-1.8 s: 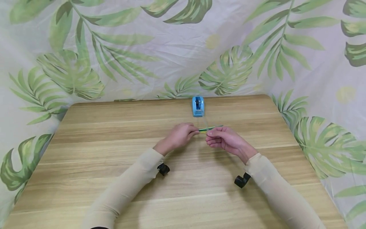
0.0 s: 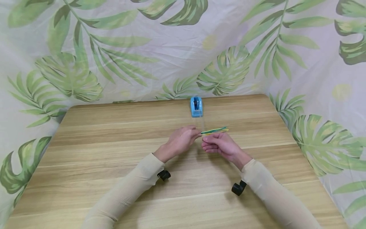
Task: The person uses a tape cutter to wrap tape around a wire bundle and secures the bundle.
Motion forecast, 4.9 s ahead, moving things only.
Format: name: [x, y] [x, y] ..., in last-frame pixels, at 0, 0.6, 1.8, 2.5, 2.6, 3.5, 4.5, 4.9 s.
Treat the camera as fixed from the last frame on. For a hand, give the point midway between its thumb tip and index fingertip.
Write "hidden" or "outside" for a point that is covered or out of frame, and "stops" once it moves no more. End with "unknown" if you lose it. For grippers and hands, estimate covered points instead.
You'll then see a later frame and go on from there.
right hand: [196, 139] [195, 140] [194, 137] [196, 137] [196, 137] [200, 130] [199, 134] [199, 135]

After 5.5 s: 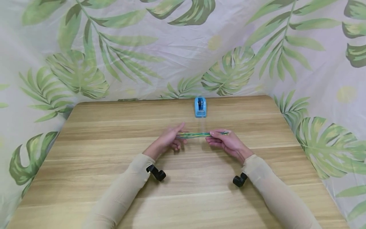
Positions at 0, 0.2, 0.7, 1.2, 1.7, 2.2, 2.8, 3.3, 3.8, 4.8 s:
right hand: [202, 133] [203, 133] [202, 132] [203, 132] [205, 128] [208, 126] [205, 132] stops

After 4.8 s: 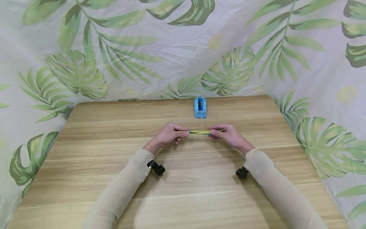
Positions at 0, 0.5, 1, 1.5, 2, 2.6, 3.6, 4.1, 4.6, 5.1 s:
left hand: [183, 132] [182, 132] [183, 132] [184, 131] [180, 124] [184, 125] [185, 129] [185, 128] stops
right hand: [203, 130] [205, 122] [202, 128] [203, 131] [203, 131] [203, 130] [204, 122] [204, 122] [203, 127] [205, 127]

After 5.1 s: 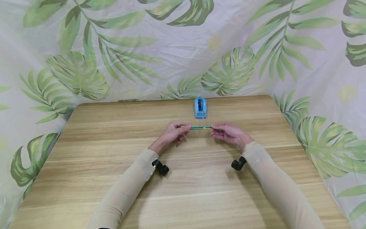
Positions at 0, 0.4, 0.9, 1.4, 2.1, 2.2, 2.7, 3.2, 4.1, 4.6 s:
left hand: [184, 126] [178, 119] [180, 118] [185, 123] stops
right hand: [205, 127] [205, 125] [205, 125] [204, 125] [205, 118] [205, 118] [203, 122] [204, 123] [204, 124] [205, 119]

